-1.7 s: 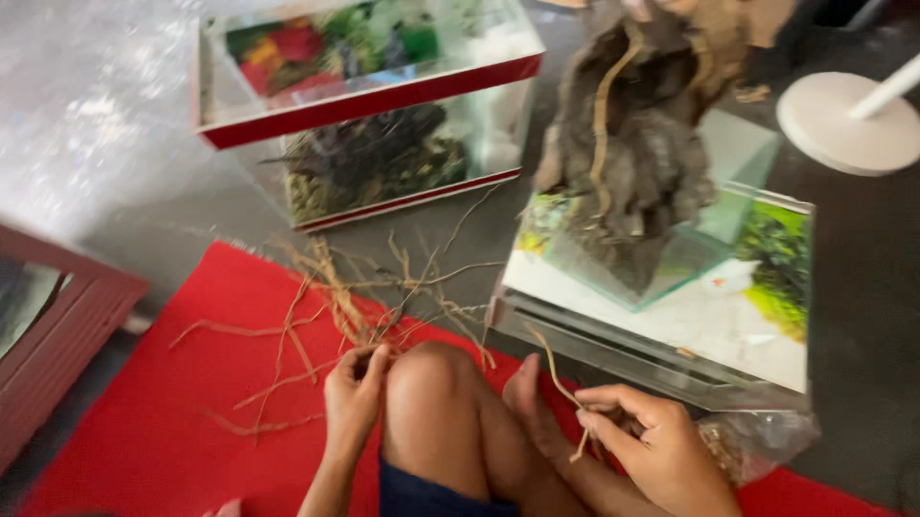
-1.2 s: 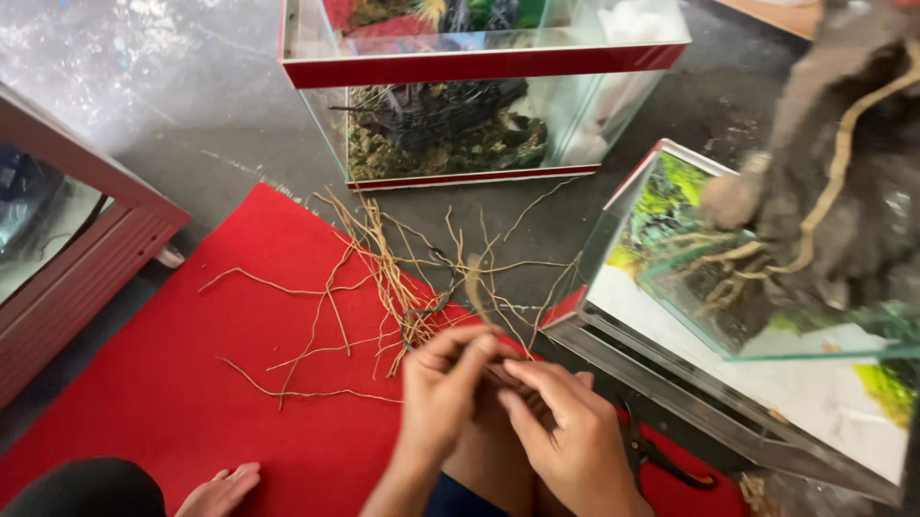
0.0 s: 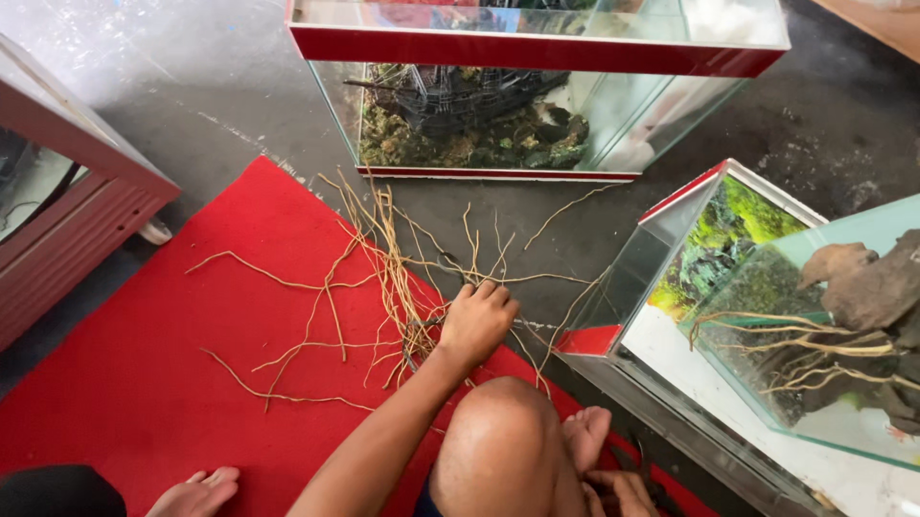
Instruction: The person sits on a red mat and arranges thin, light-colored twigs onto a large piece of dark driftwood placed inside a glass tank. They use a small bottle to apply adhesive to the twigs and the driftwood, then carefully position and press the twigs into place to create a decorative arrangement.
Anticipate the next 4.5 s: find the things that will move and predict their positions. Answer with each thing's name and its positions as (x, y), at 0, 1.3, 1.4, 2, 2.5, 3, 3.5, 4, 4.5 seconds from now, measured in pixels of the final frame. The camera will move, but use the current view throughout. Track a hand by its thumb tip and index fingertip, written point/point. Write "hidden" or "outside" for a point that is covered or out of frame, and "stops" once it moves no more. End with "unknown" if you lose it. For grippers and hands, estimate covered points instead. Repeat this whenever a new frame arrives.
thin pale twig: (565, 207) (565, 207) (572, 210) (557, 207) outside outside outside (534, 344) hidden
left hand: (509, 320)/(509, 322) (536, 274)/(549, 250) (532, 264)/(542, 246) (504, 276)/(505, 252) (594, 436)/(627, 431) (720, 502)/outside outside (335, 291)/(324, 278) (324, 289)/(329, 285)

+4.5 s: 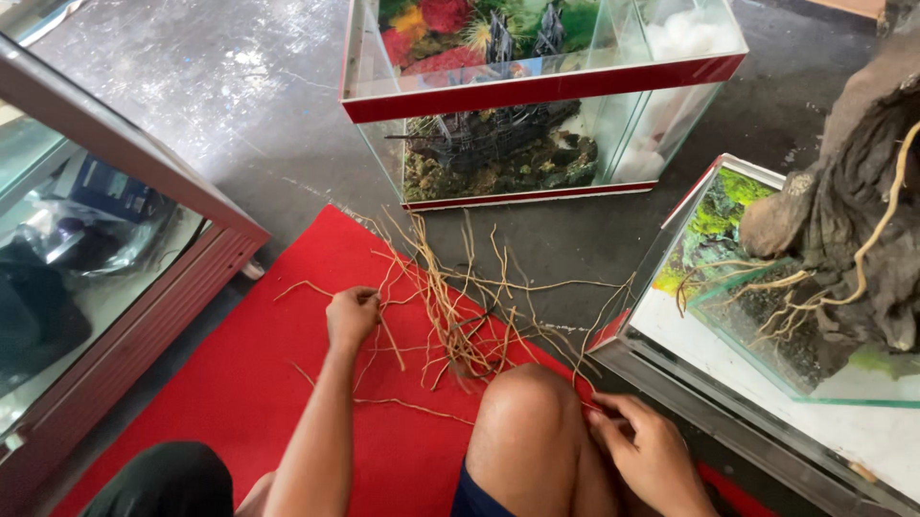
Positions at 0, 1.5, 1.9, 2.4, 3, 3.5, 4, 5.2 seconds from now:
long slender tan twig: (385, 325) (677, 506) (696, 435) (640, 424) (656, 456) (694, 467) (705, 492) (714, 484)
left hand: (376, 303)/(380, 301) (718, 493)/(721, 475) outside (665, 491)/(676, 486) (663, 459)/(669, 488) (693, 461)/(705, 472) (686, 438)/(703, 462) (715, 454)/(729, 479)
right hand: (597, 425)/(591, 406) (688, 513)/(676, 479) (681, 516)/(681, 510) (685, 499)/(670, 490) outside/(684, 509) outside outside outside

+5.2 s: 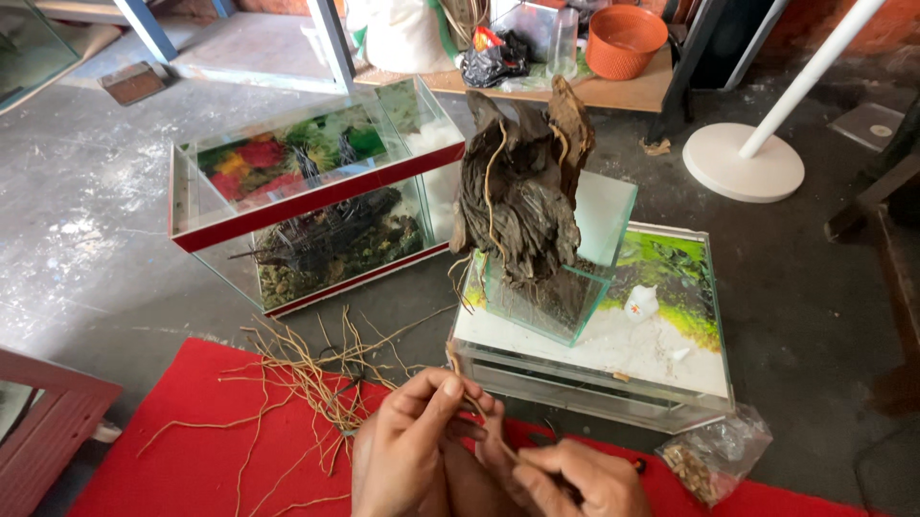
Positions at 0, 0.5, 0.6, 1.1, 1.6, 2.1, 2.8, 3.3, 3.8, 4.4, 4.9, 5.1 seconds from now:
long slender tan twig: (483, 416) (482, 368) (475, 353) (481, 304) (473, 279) (473, 268) stops
left hand: (459, 390)/(476, 404) (459, 342)/(465, 330) (446, 313)/(454, 304) (454, 219)/(463, 212) (460, 194)/(467, 190) (463, 181)/(466, 178) (468, 181)/(472, 175) (469, 182)/(474, 158) (468, 182)/(473, 156) stops
right hand: (518, 482)/(519, 476) (523, 460)/(514, 422) (519, 468)/(506, 428) (494, 442)/(486, 440) (475, 408)/(470, 412) (478, 393)/(472, 396) (474, 388)/(468, 394) (469, 385)/(464, 391) (464, 382)/(455, 390) stops

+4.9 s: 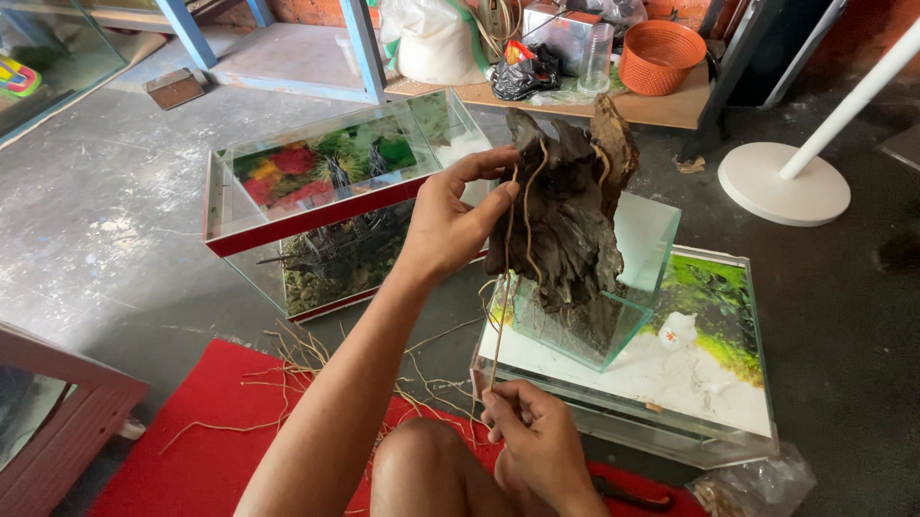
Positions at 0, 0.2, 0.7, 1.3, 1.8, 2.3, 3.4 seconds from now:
long slender tan twig: (506, 280) (506, 279) (507, 281) (508, 280) (506, 280) (506, 278) (427, 365)
left hand: (511, 196)/(519, 165) (510, 197)/(519, 166) (510, 197)/(521, 165) (510, 197)/(522, 165) (512, 199)/(521, 167) (512, 196)/(521, 164) (420, 362)/(412, 340)
right hand: (490, 404)/(483, 413) (488, 405)/(480, 412) (490, 406)/(482, 411) (492, 406)/(485, 410) (488, 407)/(485, 413) (487, 398)/(483, 406) (570, 500)/(576, 480)

